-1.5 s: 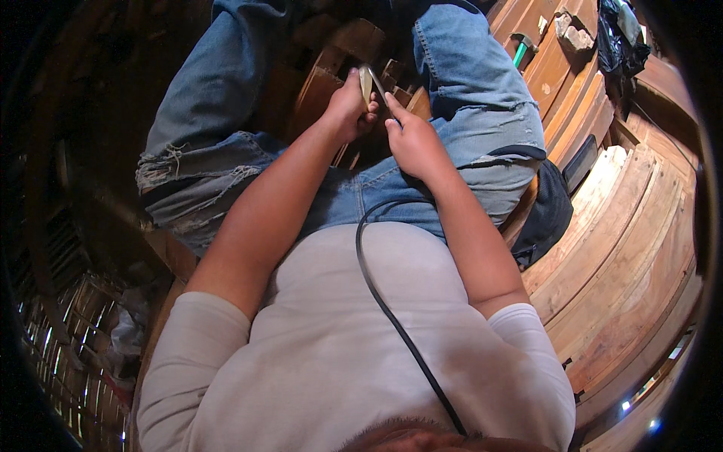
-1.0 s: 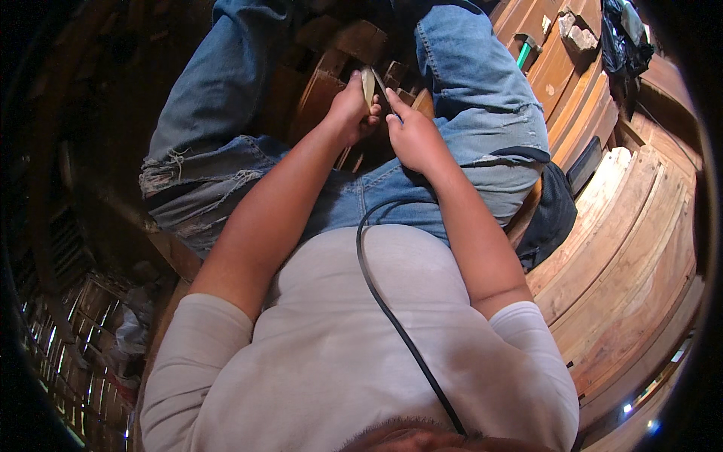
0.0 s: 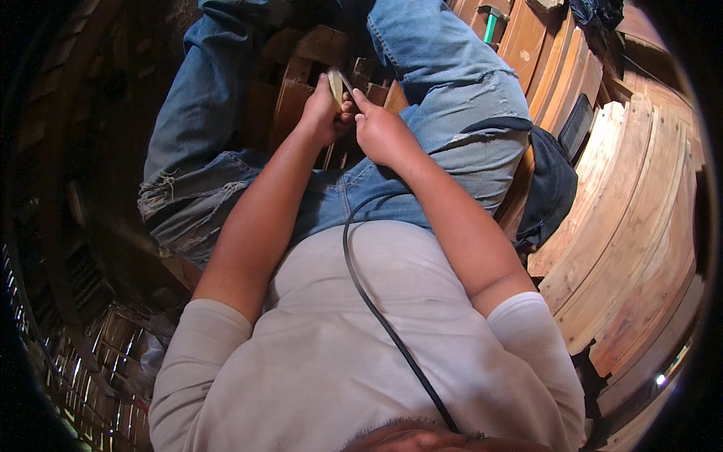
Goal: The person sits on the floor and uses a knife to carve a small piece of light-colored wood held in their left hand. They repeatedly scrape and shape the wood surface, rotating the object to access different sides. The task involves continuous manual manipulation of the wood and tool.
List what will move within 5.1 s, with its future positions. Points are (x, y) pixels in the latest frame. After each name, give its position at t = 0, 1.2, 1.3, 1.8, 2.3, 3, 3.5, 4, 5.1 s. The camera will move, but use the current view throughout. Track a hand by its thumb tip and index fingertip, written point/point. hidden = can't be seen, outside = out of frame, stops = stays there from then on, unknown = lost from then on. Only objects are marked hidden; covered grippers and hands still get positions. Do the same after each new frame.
small light-colored wood piece: (336, 88) (289, 75) (276, 75) (234, 80) (293, 95) (313, 81) (323, 79) (329, 84) (336, 84)
blue-handled carving knife: (354, 95) (339, 76) (348, 81) (352, 64) (354, 87) (353, 96) (359, 101) (367, 108) (371, 110)
left hand: (325, 75)/(346, 96) (263, 61)/(309, 78) (256, 73)/(293, 73) (257, 80)/(245, 80) (291, 86)/(299, 90) (319, 76)/(323, 86) (327, 72)/(337, 83) (336, 79)/(346, 91) (342, 79)/(352, 89)
right hand: (360, 117)/(358, 92) (348, 98)/(345, 70) (350, 99)/(350, 74) (356, 92)/(358, 72) (363, 104)/(356, 92) (359, 109)/(361, 119) (365, 111)/(370, 135) (374, 117)/(379, 137) (377, 119)/(384, 142)

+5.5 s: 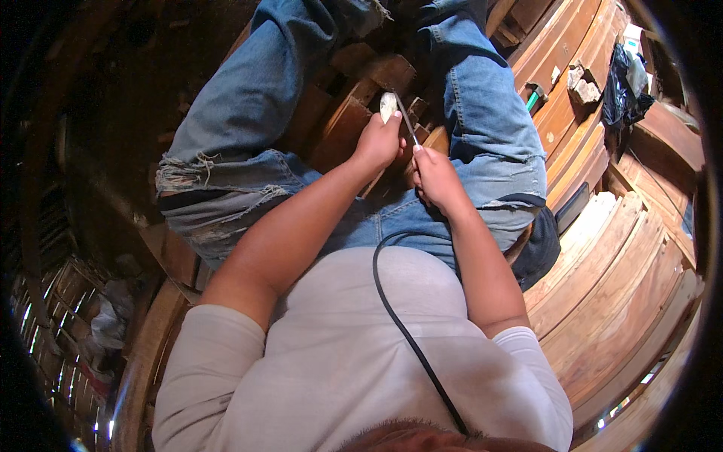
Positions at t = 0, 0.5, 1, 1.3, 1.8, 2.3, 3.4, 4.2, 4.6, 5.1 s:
blue-handled carving knife: (413, 137) (412, 134) (416, 147) (414, 143) (414, 140) (416, 144) (416, 136) (420, 140) (421, 138) (427, 145)
left hand: (398, 111)/(399, 125) (398, 112)/(396, 125) (399, 112)/(395, 125) (398, 110)/(396, 123) (399, 109)/(392, 122) (399, 110)/(390, 123) (401, 107)/(391, 121) (400, 125)/(381, 118) (405, 113)/(399, 120) (404, 109)/(408, 120)
right hand: (417, 148)/(415, 170) (417, 147)/(417, 166) (418, 158)/(419, 176) (414, 152)/(415, 168) (415, 150)/(417, 167) (416, 151)/(419, 167) (414, 143)/(416, 158) (421, 150)/(424, 167) (421, 148)/(423, 163) (430, 158)/(427, 163)

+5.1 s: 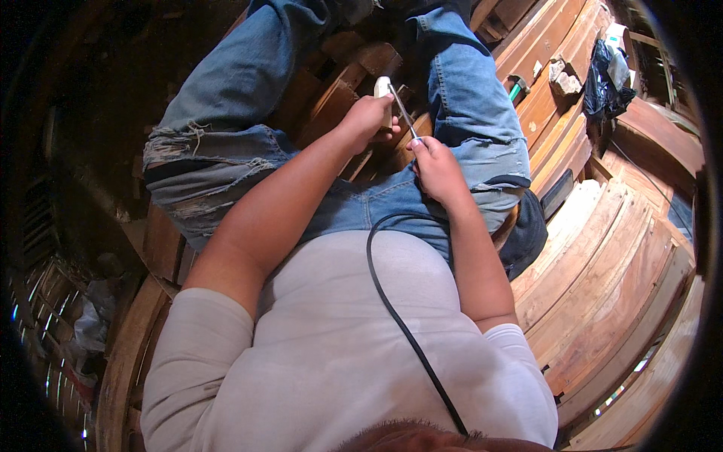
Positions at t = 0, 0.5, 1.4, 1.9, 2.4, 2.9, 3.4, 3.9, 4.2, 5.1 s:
small light-colored wood piece: (383, 94) (383, 100) (387, 98) (388, 95) (383, 93) (408, 92) (430, 99) (437, 95) (431, 66) (430, 65)
blue-handled carving knife: (411, 130) (410, 135) (410, 132) (416, 122) (413, 132) (445, 125) (441, 119) stops
left hand: (389, 95)/(393, 107) (380, 95)/(391, 105) (392, 97)/(388, 100) (392, 95)/(389, 98) (389, 97)/(388, 100) (407, 102)/(406, 90) (426, 111)/(441, 86) (436, 113)/(454, 82) (432, 84)/(438, 59) (433, 78)/(433, 61)
right hand: (415, 141)/(411, 148) (415, 149)/(418, 155) (410, 141)/(413, 154) (416, 132)/(417, 146) (415, 145)/(415, 159) (444, 131)/(431, 141) (443, 122)/(428, 131) stops

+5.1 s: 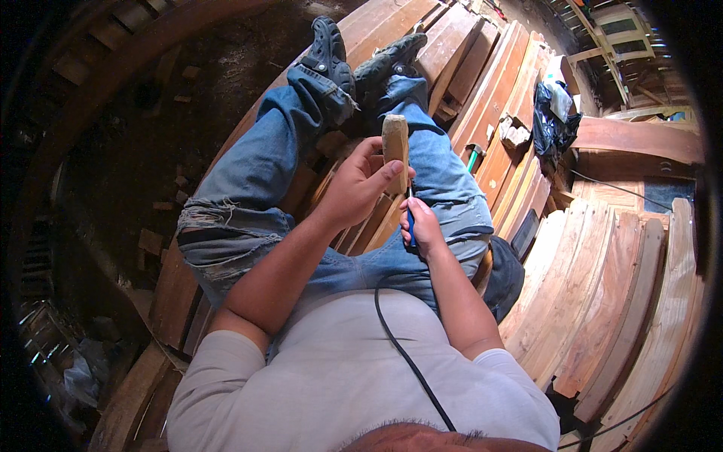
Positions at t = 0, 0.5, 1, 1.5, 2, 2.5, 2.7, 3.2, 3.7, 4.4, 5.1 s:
small light-colored wood piece: (395, 154) (397, 156) (390, 150) (380, 153) (366, 177) (369, 187) stops
blue-handled carving knife: (409, 194) (410, 195) (409, 193) (410, 194) (389, 210) (391, 215) (391, 215) (391, 213) stops
left hand: (398, 163)/(398, 150) (403, 167)/(396, 153) (404, 168)/(389, 150) (389, 169)/(379, 157) (373, 189)/(373, 186) (377, 198)/(378, 200) (374, 200)/(376, 201) (375, 200)/(376, 201) (374, 200)/(376, 202) (374, 200)/(375, 201) (368, 197)/(371, 201)
right hand: (411, 198)/(403, 208) (411, 198)/(402, 208) (411, 198)/(402, 208) (411, 198)/(402, 209) (391, 218)/(392, 224) (395, 223)/(399, 231) (395, 223)/(398, 230) (393, 221)/(396, 232) (391, 217)/(393, 229) stops

